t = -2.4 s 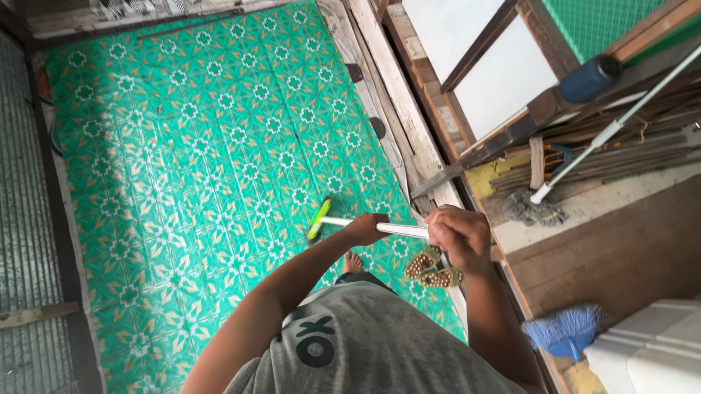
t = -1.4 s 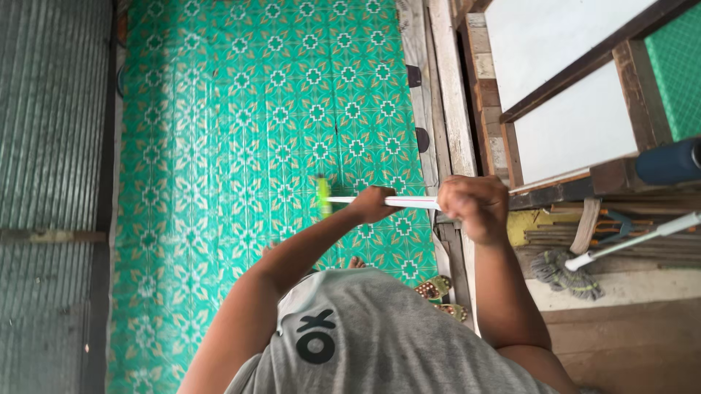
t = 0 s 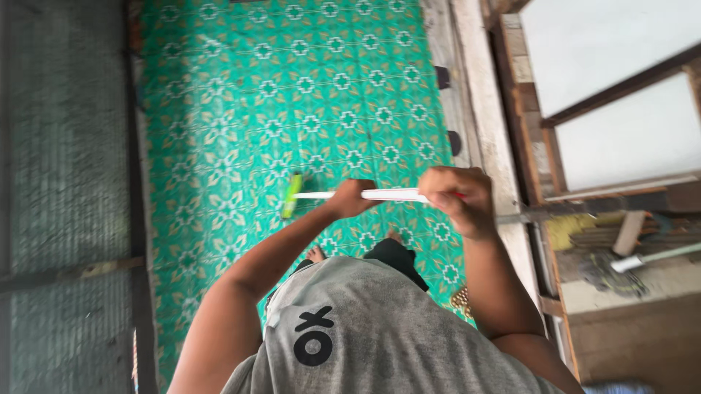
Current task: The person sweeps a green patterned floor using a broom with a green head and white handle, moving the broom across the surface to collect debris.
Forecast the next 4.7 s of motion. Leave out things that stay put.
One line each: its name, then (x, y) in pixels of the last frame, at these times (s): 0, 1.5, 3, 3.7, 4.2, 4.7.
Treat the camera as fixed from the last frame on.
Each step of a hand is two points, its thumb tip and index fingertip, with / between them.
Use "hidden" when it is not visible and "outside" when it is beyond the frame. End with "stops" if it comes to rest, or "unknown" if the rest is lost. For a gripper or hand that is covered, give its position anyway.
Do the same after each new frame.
broom with green head and white handle: (326, 195) (267, 143) outside (441, 8) (297, 9) (249, 6)
left hand: (382, 202)/(377, 196) (302, 150)/(297, 149) (492, 41)/(486, 40) (472, 46)/(464, 49) (333, 32)/(323, 28) (292, 31)/(283, 27)
right hand: (436, 197)/(436, 203) (335, 121)/(341, 128) outside outside outside outside

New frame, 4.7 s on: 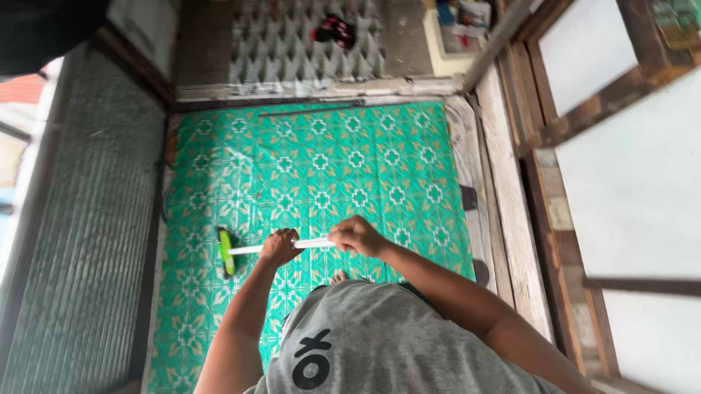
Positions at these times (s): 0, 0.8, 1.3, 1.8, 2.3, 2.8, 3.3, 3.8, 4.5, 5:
broom with green head and white handle: (257, 250) (496, 172) (432, 183) (401, 203) (601, 192) (467, 199) (342, 207) (265, 234) (307, 250) (433, 212)
left hand: (306, 245)/(297, 237) (501, 203)/(500, 193) (456, 190)/(447, 179) (435, 208)/(422, 205) (575, 207)/(556, 201) (499, 211)/(491, 207) (372, 210)/(367, 203) (303, 232)/(295, 224) (336, 238)/(330, 230) (463, 212)/(456, 206)
right hand: (335, 236)/(335, 245) (631, 207)/(628, 224) (607, 155)/(604, 185) (526, 175)/(521, 183) outside (618, 195)/(600, 207) (422, 196)/(422, 208) (330, 225)/(330, 234) (417, 187)/(421, 216) (660, 165)/(636, 193)

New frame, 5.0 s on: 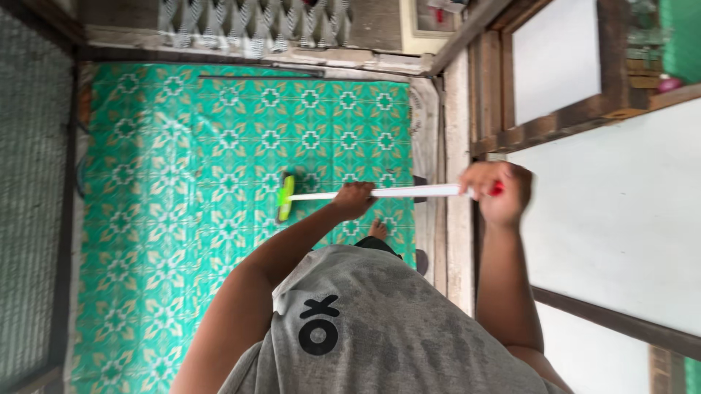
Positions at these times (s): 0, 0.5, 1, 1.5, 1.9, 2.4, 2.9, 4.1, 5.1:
broom with green head and white handle: (330, 196) (410, 182) (333, 185) (250, 183) (185, 172) (249, 159) (427, 153) (216, 185) (216, 190)
left hand: (375, 199)/(371, 192) (443, 202)/(442, 191) (374, 202)/(373, 191) (311, 193)/(310, 181) (235, 173)/(228, 163) (302, 162)/(293, 158) (463, 178)/(455, 167) (271, 184)/(258, 176) (273, 189)/(268, 179)
right hand: (509, 168)/(491, 193) (555, 203)/(542, 226) (453, 189)/(447, 211) (355, 163)/(351, 184) (268, 144)/(267, 161) (354, 114)/(349, 134) (570, 166)/(556, 187) (317, 159)/(312, 171) (321, 136)/(325, 164)

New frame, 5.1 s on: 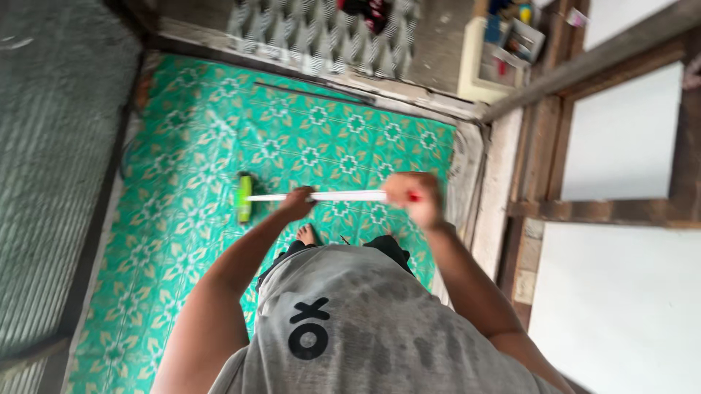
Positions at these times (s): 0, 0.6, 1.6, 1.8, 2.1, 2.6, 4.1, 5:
broom with green head and white handle: (279, 197) (488, 211) (386, 180) (458, 186) (516, 191) (407, 147) (437, 131) (350, 139)
left hand: (320, 200)/(317, 189) (497, 237)/(498, 228) (407, 192)/(406, 184) (479, 210)/(473, 202) (525, 226)/(520, 215) (432, 171)/(426, 160) (472, 171)/(465, 162) (384, 157)/(375, 146)
right hand: (418, 179)/(409, 203) (676, 316)/(662, 326) (541, 197)/(526, 215) (649, 229)/(619, 244) (675, 269)/(641, 275) (554, 171)/(535, 189) (590, 130)/(574, 156) (489, 119)/(482, 142)

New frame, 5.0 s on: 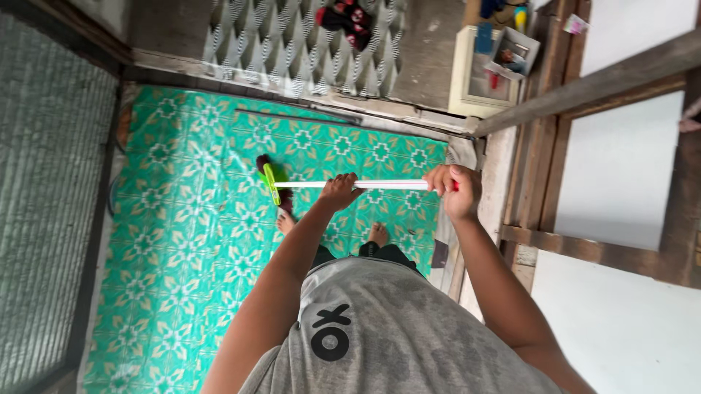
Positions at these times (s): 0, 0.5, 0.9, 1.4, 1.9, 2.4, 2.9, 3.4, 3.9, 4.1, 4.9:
broom with green head and white handle: (320, 184) (233, 174) (180, 180) (193, 183) (343, 178) (409, 217) (375, 230) (232, 237) (150, 261) (122, 268) (333, 316)
left hand: (364, 190)/(355, 178) (295, 172)/(286, 164) (233, 180)/(222, 174) (259, 182)/(249, 172) (391, 200)/(386, 189) (449, 243)/(444, 226) (422, 242)/(413, 229) (289, 233)/(283, 219) (224, 245)/(217, 234) (191, 251)/(184, 240) (372, 319)/(375, 304)
right hand: (457, 168)/(452, 191) (336, 134)/(341, 153) (260, 165)/(250, 171) (281, 165)/(281, 170) (456, 224)/(460, 241) (564, 284)/(555, 301) (520, 279)/(514, 292) (327, 249)/(332, 262) (246, 254)/(246, 269) (211, 267)/(208, 276) outside

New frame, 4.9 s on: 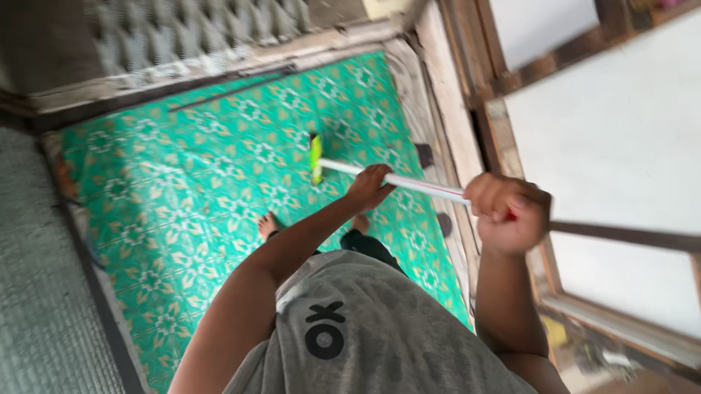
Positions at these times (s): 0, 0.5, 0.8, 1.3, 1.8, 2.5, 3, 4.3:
broom with green head and white handle: (355, 171) (388, 168) (343, 170) (231, 227) (142, 288) (349, 208) (439, 214) (229, 341)
left hand: (393, 186)/(390, 173) (427, 174)/(420, 165) (387, 164)/(379, 156) (280, 205)/(272, 201) (201, 253)/(188, 250) (400, 206)/(386, 201) (487, 209)/(472, 199) (273, 297)/(256, 292)
right hand: (521, 201)/(503, 220) (556, 143)/(538, 167) (485, 112)/(477, 136) (332, 148)/(334, 165) (211, 229)/(217, 240) (525, 191)/(517, 213) (657, 202)/(637, 226) (301, 281)/(310, 297)

